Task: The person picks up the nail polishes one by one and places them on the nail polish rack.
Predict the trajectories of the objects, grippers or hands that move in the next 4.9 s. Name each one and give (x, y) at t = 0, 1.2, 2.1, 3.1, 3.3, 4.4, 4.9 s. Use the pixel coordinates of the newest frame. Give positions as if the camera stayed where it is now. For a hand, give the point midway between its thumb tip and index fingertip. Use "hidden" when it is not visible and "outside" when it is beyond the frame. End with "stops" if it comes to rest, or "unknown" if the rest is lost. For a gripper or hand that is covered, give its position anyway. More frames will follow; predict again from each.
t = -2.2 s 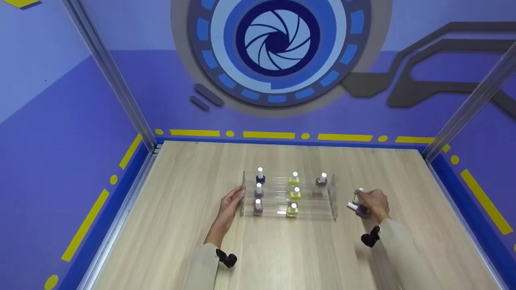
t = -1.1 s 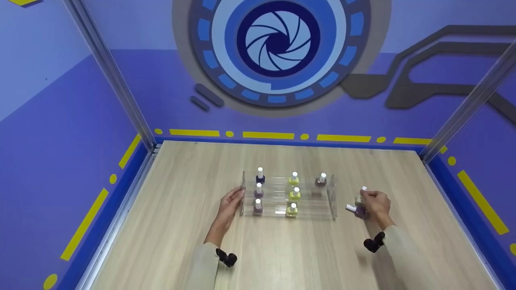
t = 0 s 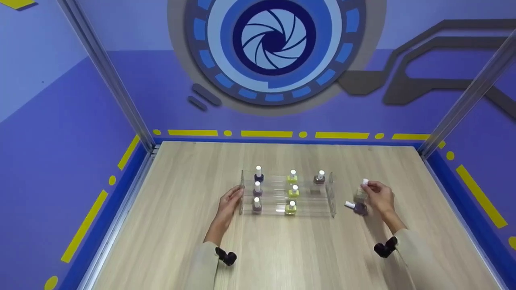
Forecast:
pale gray nail polish bottle with white cap: (361, 190) (342, 184) (327, 185) (321, 192) stops
right hand: (366, 187) (346, 183) (330, 185) (323, 192) (322, 193) (342, 185) (356, 194)

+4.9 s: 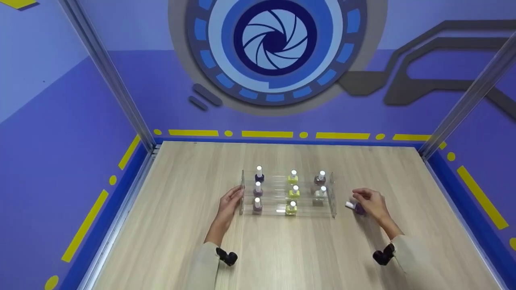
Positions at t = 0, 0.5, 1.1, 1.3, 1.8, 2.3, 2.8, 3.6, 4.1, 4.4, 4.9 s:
dark purple nail polish bottle with white cap: (356, 208) (356, 206) (358, 203) (359, 201) (360, 203) (360, 203) (359, 196) (354, 193) (341, 193) (334, 195) (326, 201)
right hand: (356, 195) (354, 204) (354, 204) (356, 201) (362, 198) (362, 198) (361, 192) (356, 190) (343, 190) (335, 193) (328, 200)

